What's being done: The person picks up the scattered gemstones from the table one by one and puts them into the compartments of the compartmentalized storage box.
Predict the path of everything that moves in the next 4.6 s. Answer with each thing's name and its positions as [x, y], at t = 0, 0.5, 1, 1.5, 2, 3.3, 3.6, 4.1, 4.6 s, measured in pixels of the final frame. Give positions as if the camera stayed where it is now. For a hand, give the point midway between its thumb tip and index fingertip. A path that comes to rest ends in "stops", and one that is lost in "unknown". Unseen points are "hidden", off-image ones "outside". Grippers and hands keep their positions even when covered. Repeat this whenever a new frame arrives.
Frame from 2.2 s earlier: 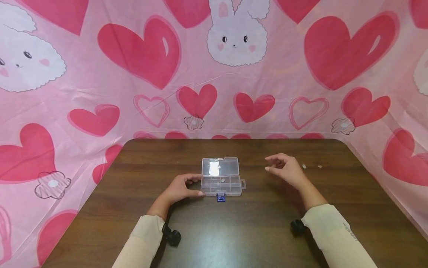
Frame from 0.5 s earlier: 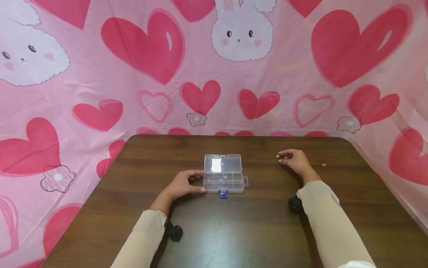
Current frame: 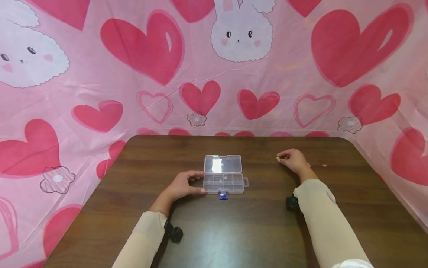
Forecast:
yellow gemstone: [278, 157] [278, 158] [280, 158] [279, 159] [274, 162] [263, 172] [260, 174] [254, 175] [248, 177]
right hand: [280, 159] [280, 160] [282, 158] [280, 160] [275, 163] [264, 175] [260, 177] [255, 178] [248, 179]

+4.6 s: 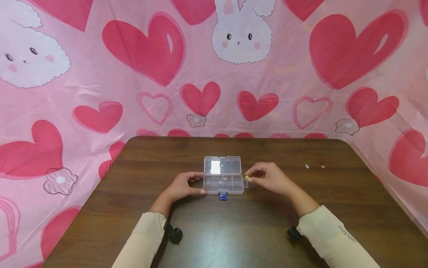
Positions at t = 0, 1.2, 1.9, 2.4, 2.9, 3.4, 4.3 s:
yellow gemstone: [247, 177] [233, 181] [230, 184] stops
right hand: [248, 180] [234, 184] [230, 188] [231, 187] [233, 184] [240, 184] [258, 181]

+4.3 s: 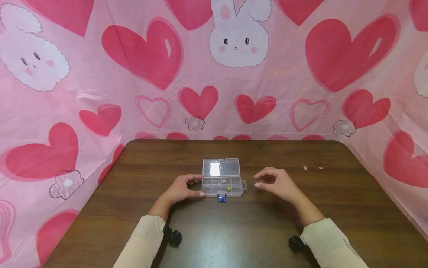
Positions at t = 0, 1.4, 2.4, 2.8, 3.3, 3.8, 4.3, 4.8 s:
right hand: [256, 183] [277, 176] [294, 176] [303, 176] [314, 176] [315, 172] [312, 171] [309, 171]

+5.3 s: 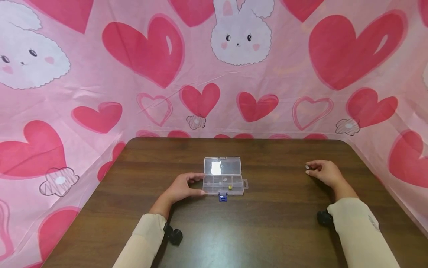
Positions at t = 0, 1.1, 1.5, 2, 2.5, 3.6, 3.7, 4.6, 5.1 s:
pale translucent oval gemstone: [308, 167] [307, 169] [302, 168] [293, 169] [282, 172] [263, 178] [262, 178] [250, 176] [245, 175]
right hand: [309, 170] [307, 170] [303, 168] [293, 168] [282, 173] [263, 180] [262, 180] [249, 179] [244, 178]

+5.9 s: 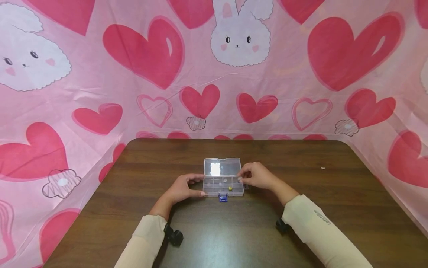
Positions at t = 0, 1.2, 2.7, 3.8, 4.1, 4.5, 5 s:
right hand: [239, 182] [247, 178] [281, 172] [297, 171] [303, 169] [308, 170] [316, 169]

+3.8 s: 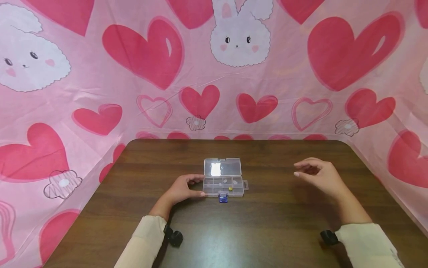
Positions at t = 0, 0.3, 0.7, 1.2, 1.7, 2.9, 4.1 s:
right hand: [297, 171] [303, 170] [308, 170] [316, 169] [324, 170] [326, 171] [322, 169]

